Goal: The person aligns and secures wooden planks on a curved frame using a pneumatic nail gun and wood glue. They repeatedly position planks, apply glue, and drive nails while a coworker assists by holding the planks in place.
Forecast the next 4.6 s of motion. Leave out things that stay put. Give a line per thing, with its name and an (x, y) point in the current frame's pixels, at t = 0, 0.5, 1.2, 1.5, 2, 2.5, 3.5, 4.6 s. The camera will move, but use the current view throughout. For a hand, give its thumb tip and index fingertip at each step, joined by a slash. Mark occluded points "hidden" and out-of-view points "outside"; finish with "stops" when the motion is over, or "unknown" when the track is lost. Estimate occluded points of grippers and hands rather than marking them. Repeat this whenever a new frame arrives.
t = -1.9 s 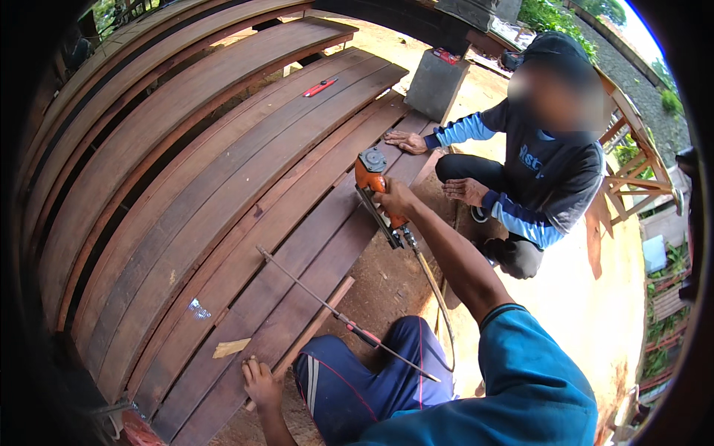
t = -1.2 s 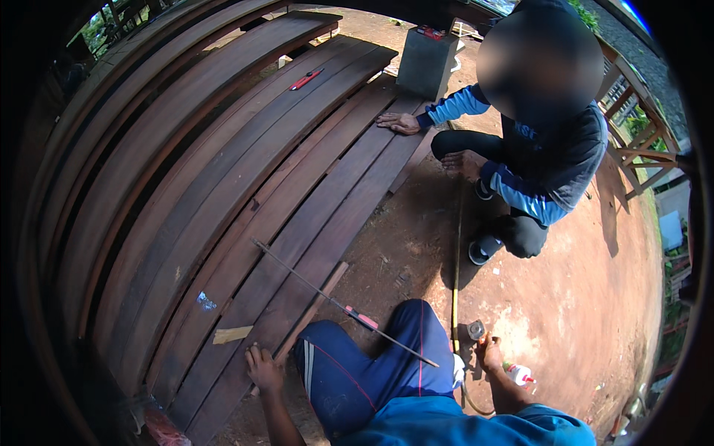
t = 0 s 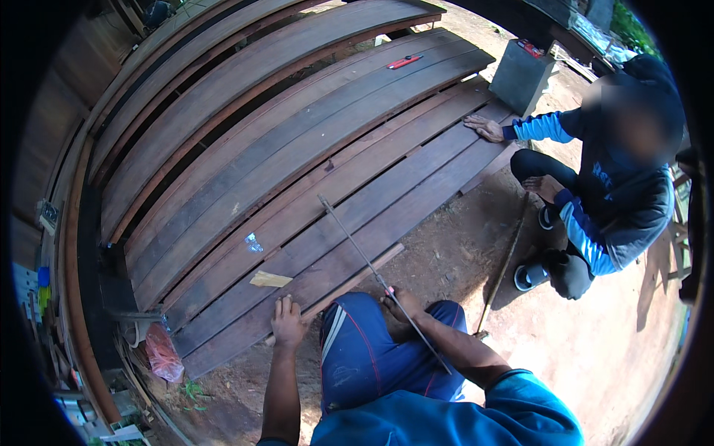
metal bar clamp with red handle: (382, 282) (375, 287) (364, 290) (364, 292) (356, 290) (347, 285) (357, 300) (388, 289)
short dark wood offcut board: (344, 288) (344, 288) (344, 288) (344, 288) (344, 288) (344, 288) (347, 296) (325, 318)
left hand: (310, 320)/(296, 308) (309, 319)/(294, 307) (305, 321)/(290, 310) (304, 322)/(289, 310) (302, 321)/(288, 308) (305, 318)/(286, 299) (308, 336)/(301, 330) (313, 325)/(308, 321)
right hand: (379, 300)/(387, 297) (388, 296)/(387, 297) (376, 303)/(379, 301) (383, 290)/(375, 298) (376, 299)/(384, 295) (377, 299)/(383, 297) (392, 305)/(392, 308) (418, 293)/(425, 295)

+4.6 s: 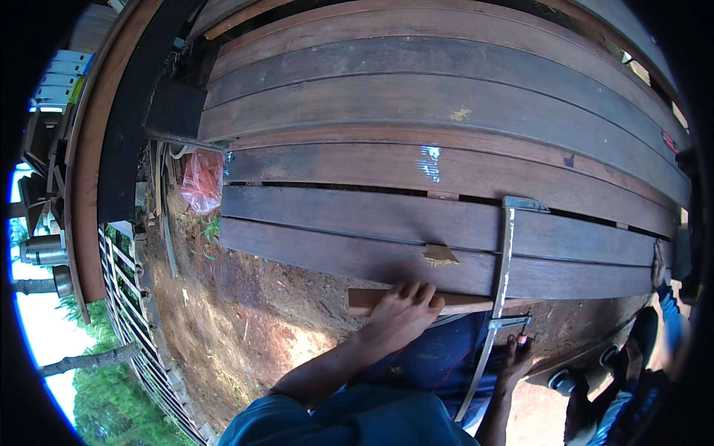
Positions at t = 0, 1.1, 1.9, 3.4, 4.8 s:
metal bar clamp with red handle: (498, 309) outside outside outside (439, 425)
short dark wood offcut board: (435, 302) (372, 281) stops
small pale wood piece: (440, 255) (427, 252) (346, 296) hidden hidden
left hand: (426, 312)/(425, 305) (427, 199)/(426, 211) (351, 306)/(346, 278) (484, 263)/(513, 240) (595, 279)/(611, 238)
right hand: (514, 337)/(516, 342) (527, 443)/(521, 445) (530, 439)/(526, 437) outside (412, 422)/(415, 424)

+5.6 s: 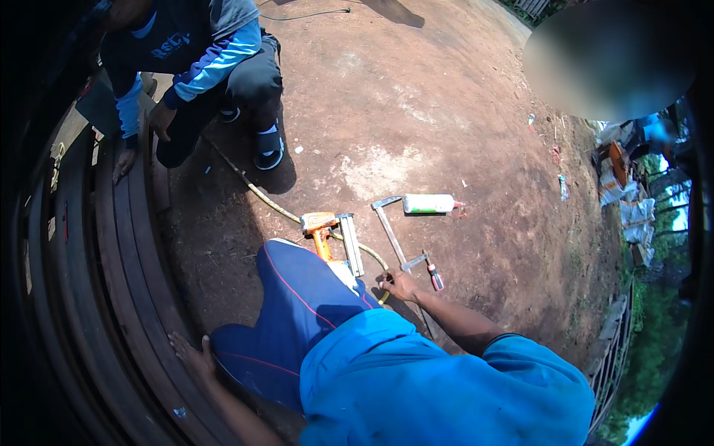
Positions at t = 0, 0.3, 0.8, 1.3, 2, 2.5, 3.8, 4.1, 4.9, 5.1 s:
yellow air hose: (284, 212) (281, 209) (272, 205) (246, 210) stops
left hand: (204, 338)/(173, 332) (222, 364)/(193, 360) (261, 355)/(232, 348) (259, 348)/(232, 344) (263, 410)/(251, 417) (192, 411)/(188, 420) (216, 433)/(211, 440) (210, 433)/(207, 440) stops
right hand: (381, 286)/(383, 278) (385, 297)/(387, 289) (386, 292)/(390, 287) (372, 267)/(373, 262) (298, 289)/(287, 259) (194, 334)/(175, 315) (201, 408)/(168, 390) (205, 419)/(175, 403) (160, 372)/(145, 354) (160, 375)/(145, 356)

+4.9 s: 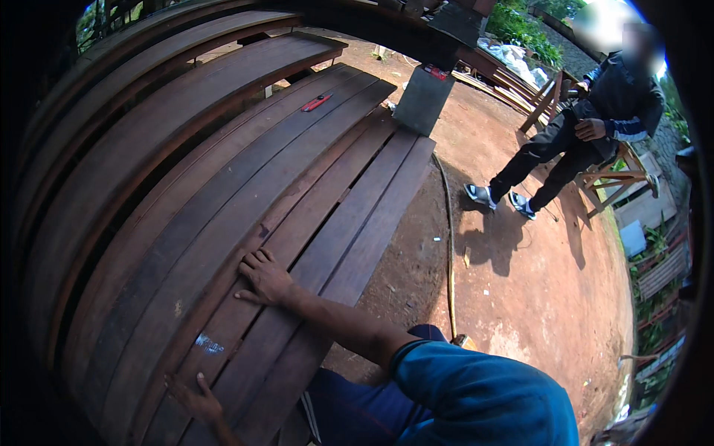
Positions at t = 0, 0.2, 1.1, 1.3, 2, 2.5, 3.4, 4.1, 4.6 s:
right hand: (239, 296)/(244, 268) (236, 298)/(243, 269) (235, 296)/(241, 265) (235, 296)/(241, 264) (235, 295)/(241, 264) (235, 293)/(241, 265) (237, 294)/(244, 267) (240, 291)/(245, 262) (248, 265)/(249, 236)

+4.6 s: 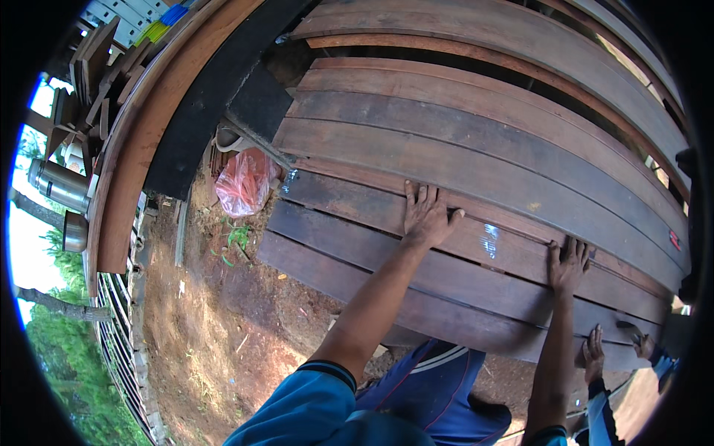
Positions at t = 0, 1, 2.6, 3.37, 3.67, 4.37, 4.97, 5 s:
left hand: (461, 211)/(440, 182) (460, 210)/(440, 183) (357, 327)/(353, 310) (442, 228)/(409, 183) (443, 220)/(414, 184) (327, 165)/(316, 166) (337, 189)/(340, 185) (332, 189)/(336, 185)
right hand: (556, 244)/(576, 233) (556, 244)/(577, 236) (476, 422)/(500, 414) (498, 408)/(526, 404) (459, 300)/(499, 276) (442, 294)/(490, 267) (569, 288)/(564, 282) (566, 290)/(561, 284)

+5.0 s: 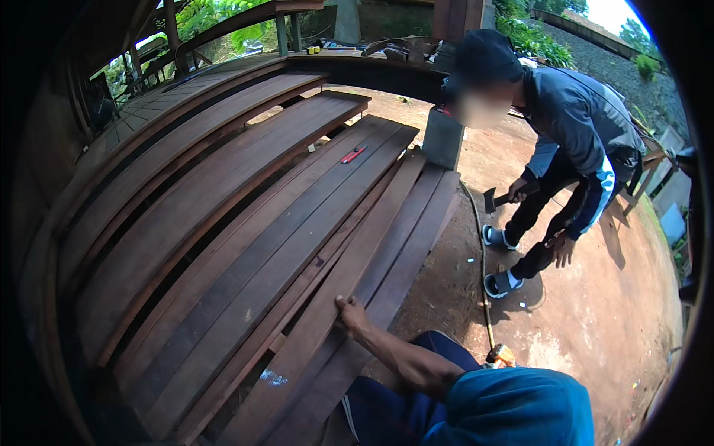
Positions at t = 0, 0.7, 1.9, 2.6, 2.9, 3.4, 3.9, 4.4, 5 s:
long brown plank with sticker remnant: (321, 307) (267, 281) (282, 248) stops
left hand: (202, 428)/(203, 424) outside (239, 410)/(232, 409) (317, 430)/(288, 427) (320, 370)/(292, 360) (375, 302)/(345, 287) (372, 268)/(354, 272) (376, 277)/(359, 286) (376, 279)/(359, 289)
right hand: (336, 291)/(335, 291) (309, 240)/(313, 250) (310, 346)/(304, 316) (339, 254)/(356, 232) (347, 245)/(358, 219) (353, 249)/(366, 232) (373, 214)/(377, 204) (421, 178)/(425, 169) (441, 179)/(441, 177)

